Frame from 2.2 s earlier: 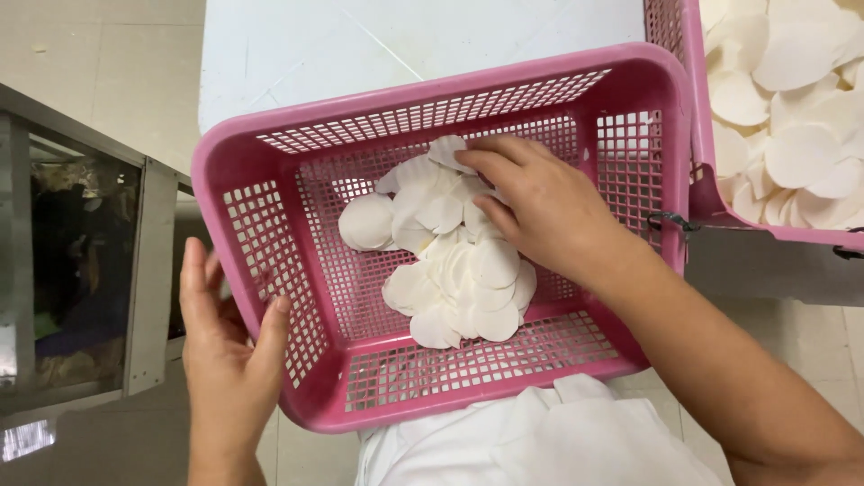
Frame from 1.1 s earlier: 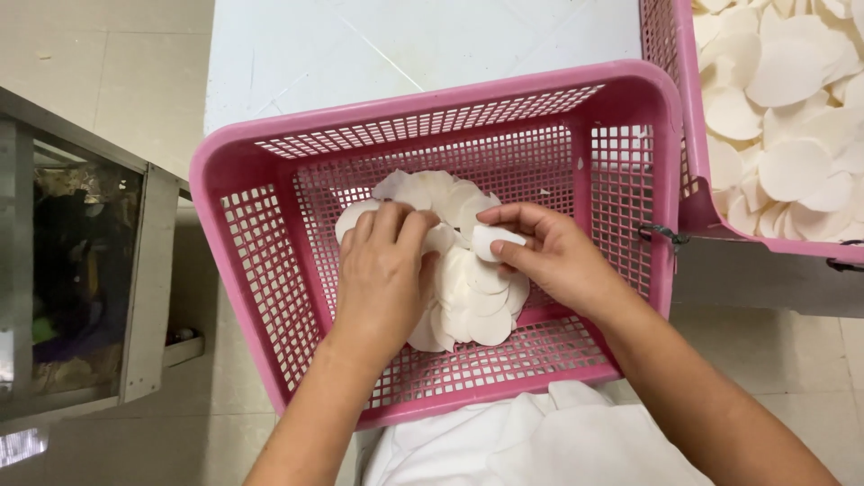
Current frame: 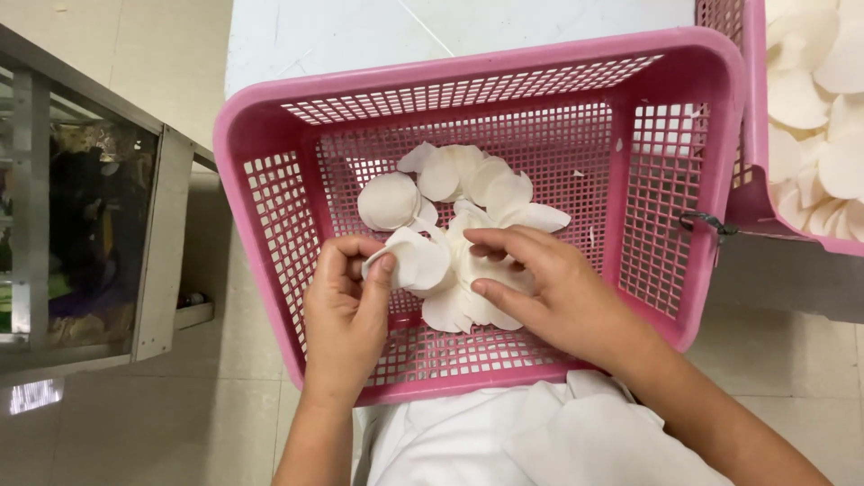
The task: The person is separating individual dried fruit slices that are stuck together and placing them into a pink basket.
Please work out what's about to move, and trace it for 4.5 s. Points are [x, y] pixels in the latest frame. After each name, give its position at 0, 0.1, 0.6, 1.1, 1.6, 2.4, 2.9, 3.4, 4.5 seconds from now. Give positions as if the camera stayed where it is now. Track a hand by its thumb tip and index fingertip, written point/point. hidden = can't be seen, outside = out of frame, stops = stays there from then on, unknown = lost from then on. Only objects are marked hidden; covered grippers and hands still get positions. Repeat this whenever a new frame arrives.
stack of white dried slices: [412, 259] [426, 264] [443, 271] [418, 273] [377, 255] [382, 263] [408, 262] [411, 260] [414, 283]
few overlapping white slices: hidden hidden hidden hidden hidden [489, 258] [485, 235] hidden hidden
left hand: [380, 257]/[377, 248] [393, 262]/[392, 255] [434, 277]/[418, 259] [410, 282]/[391, 253] [387, 257]/[352, 231] [386, 265]/[365, 254] [409, 268]/[400, 239] [421, 268]/[398, 240] [424, 285]/[402, 255]
right hand: [479, 287]/[465, 240] [469, 282]/[461, 239] [490, 248]/[492, 246] outside [510, 240]/[489, 214] [504, 260]/[498, 252] [511, 226]/[497, 208] [487, 240]/[460, 223] [461, 284]/[444, 237]

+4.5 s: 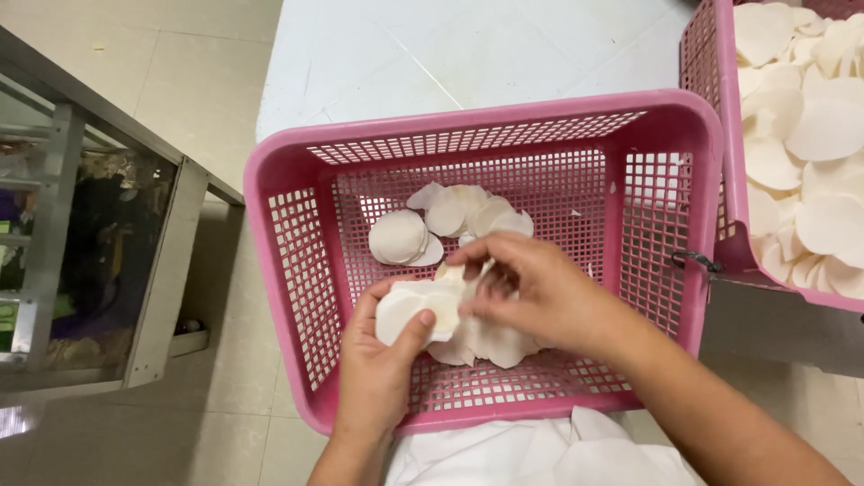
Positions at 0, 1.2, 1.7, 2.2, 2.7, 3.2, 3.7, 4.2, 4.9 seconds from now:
stack of white dried slices: [419, 312] [406, 318] [399, 320] [403, 324] stops
small pile of round white slices: [398, 236] [398, 236] [398, 245] [404, 251] [402, 250] [398, 249] [387, 248] [391, 249] [430, 247]
left hand: [428, 314]/[407, 285] [389, 308]/[392, 283] [404, 323]/[384, 288] [408, 325]/[394, 291] [405, 322]/[390, 289] [406, 322]/[392, 291] [362, 306]/[386, 284] [409, 321]/[393, 290] [408, 323]/[394, 291]
right hand: [464, 314]/[448, 269] [441, 300]/[417, 303] [418, 260]/[403, 229] [426, 268]/[410, 220] [417, 274]/[403, 239] [422, 267]/[409, 228] [414, 304]/[395, 259] [410, 256]/[397, 229] [429, 251]/[428, 229]

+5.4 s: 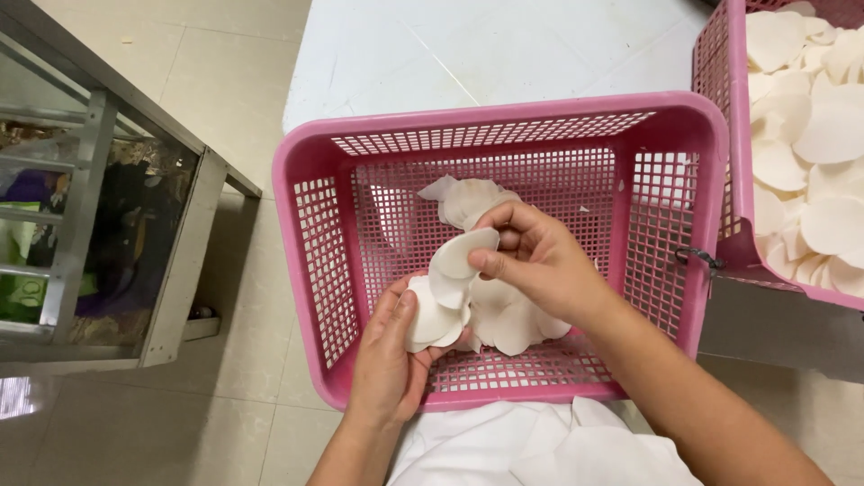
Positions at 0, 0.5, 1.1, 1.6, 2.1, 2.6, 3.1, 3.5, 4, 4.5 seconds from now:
stack of white dried slices: [435, 312] [424, 302] [427, 298] [432, 299] [419, 305] [440, 285] [455, 295] [452, 296] [447, 293] [440, 287]
round white dried slice: hidden hidden hidden hidden hidden hidden [524, 222] [524, 222] [524, 222] [539, 238]
left hand: [410, 293]/[423, 279] [390, 283]/[416, 268] [431, 304]/[419, 267] [426, 303]/[420, 268] [405, 300]/[405, 275] [449, 312]/[428, 253] [468, 316]/[447, 255] [460, 315]/[437, 257] [464, 314]/[440, 258] [448, 305]/[428, 254]
right hand: [473, 258]/[480, 238] [456, 330]/[437, 312] [443, 323]/[440, 292] [447, 328]/[451, 309] outside [498, 293]/[478, 253] [476, 318]/[455, 274] [506, 265]/[495, 250] [477, 317]/[468, 288] [549, 243]/[549, 228]

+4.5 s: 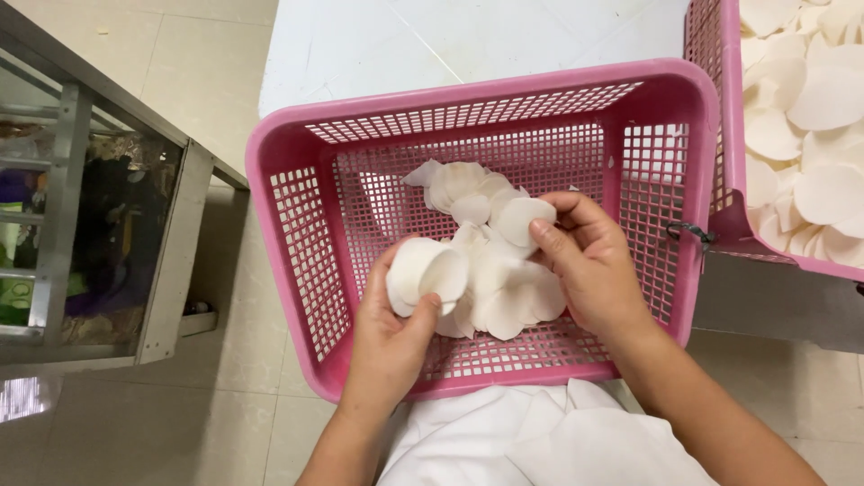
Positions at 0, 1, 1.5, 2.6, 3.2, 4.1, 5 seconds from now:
stack of white dried slices: [427, 275] [797, 212] hidden hidden hidden hidden hidden
fanned bunch of white dried slices: hidden hidden hidden hidden [465, 266] [480, 290] [484, 289]
left hand: [436, 294]/[414, 243] [457, 297]/[446, 236] [432, 284]/[429, 234] [424, 300]/[432, 274] [444, 279]/[451, 265] [491, 309]/[480, 275] [455, 281]/[447, 226]
right hand: [536, 226]/[536, 210] outside/[770, 160] outside [538, 305]/[530, 267] [496, 286]/[475, 258] [507, 284]/[471, 265] [494, 297]/[474, 274]

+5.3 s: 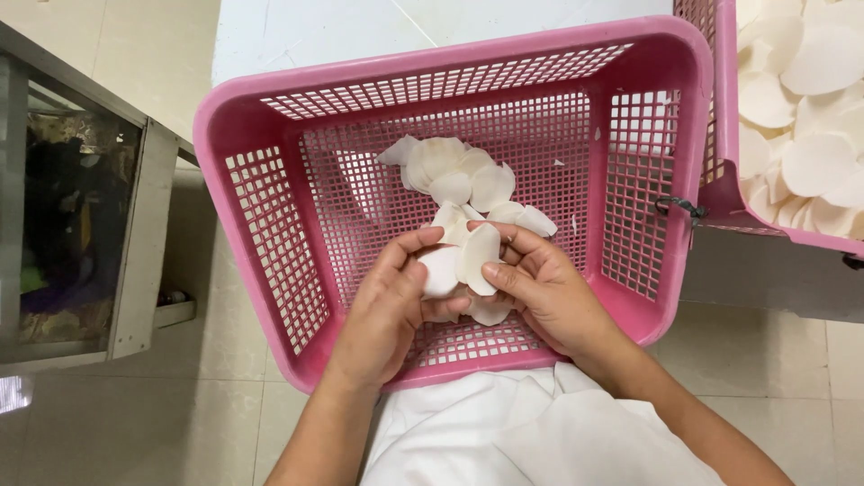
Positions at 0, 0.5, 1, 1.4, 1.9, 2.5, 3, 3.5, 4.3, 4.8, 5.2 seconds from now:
fanned bunch of white dried slices: [479, 258] [507, 253] [510, 253] [518, 251] [515, 251] [517, 264] [516, 266] [513, 262] [521, 261] [515, 267] [513, 271]
clump of stuck white slices: hidden hidden [427, 280] [418, 285] [426, 254] [469, 250] [467, 253] [456, 244] [475, 263] [476, 267] [471, 271]
left hand: [420, 265]/[441, 233] [405, 256]/[403, 238] [406, 233]/[427, 205] [411, 288]/[401, 271] [412, 262]/[403, 233] [480, 282]/[458, 237] [489, 294]/[462, 236] [436, 250]/[452, 226] [483, 288]/[481, 252] [460, 277]/[464, 237] [462, 285]/[468, 277]
right hand: [480, 265]/[468, 224] [516, 245]/[497, 217] [546, 211]/[483, 211] [551, 214]/[497, 208] [538, 222]/[497, 209] [499, 255]/[493, 238] [493, 262]/[494, 239] [496, 256]/[494, 221] [494, 271]/[500, 228] [494, 279]/[487, 235] [482, 297]/[480, 244]

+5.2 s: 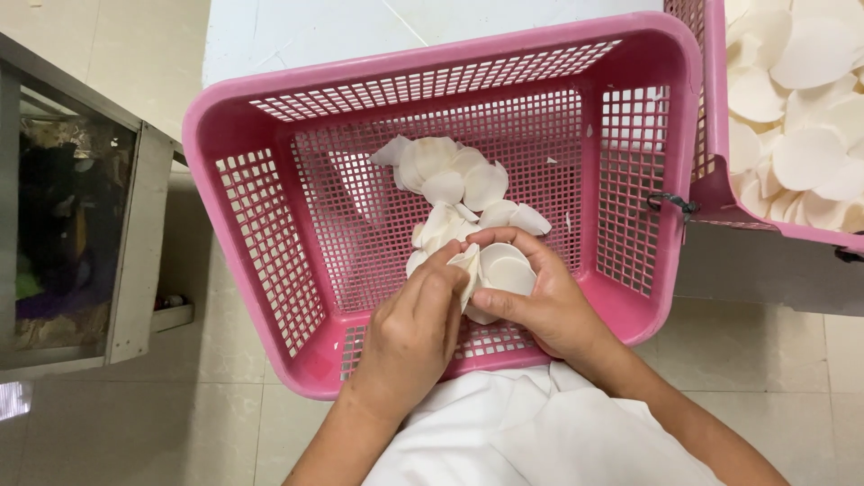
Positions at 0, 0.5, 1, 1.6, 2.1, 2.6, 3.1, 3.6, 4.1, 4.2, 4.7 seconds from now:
clump of stuck white slices: [463, 273] [471, 267] [459, 270] [448, 266] [452, 267] [454, 257] [427, 253] [423, 258] [437, 261] [438, 259] [433, 247]
left hand: [454, 287]/[460, 279] [479, 296]/[458, 244] [475, 292]/[457, 244] [460, 287]/[459, 242] [445, 279]/[455, 242] [457, 282]/[453, 247] [431, 266]/[435, 254] [423, 275]/[456, 250] [454, 282]/[462, 252] [446, 277]/[463, 251] [423, 270]/[437, 247]
right hand: [474, 298]/[472, 245] [502, 278]/[479, 232] [483, 281]/[469, 242] [461, 301]/[465, 237] [480, 291]/[469, 239] [499, 274]/[489, 235] [505, 262]/[493, 234] [495, 267]/[486, 237] [477, 280]/[479, 243] [478, 286]/[484, 243] [505, 257]/[507, 232]

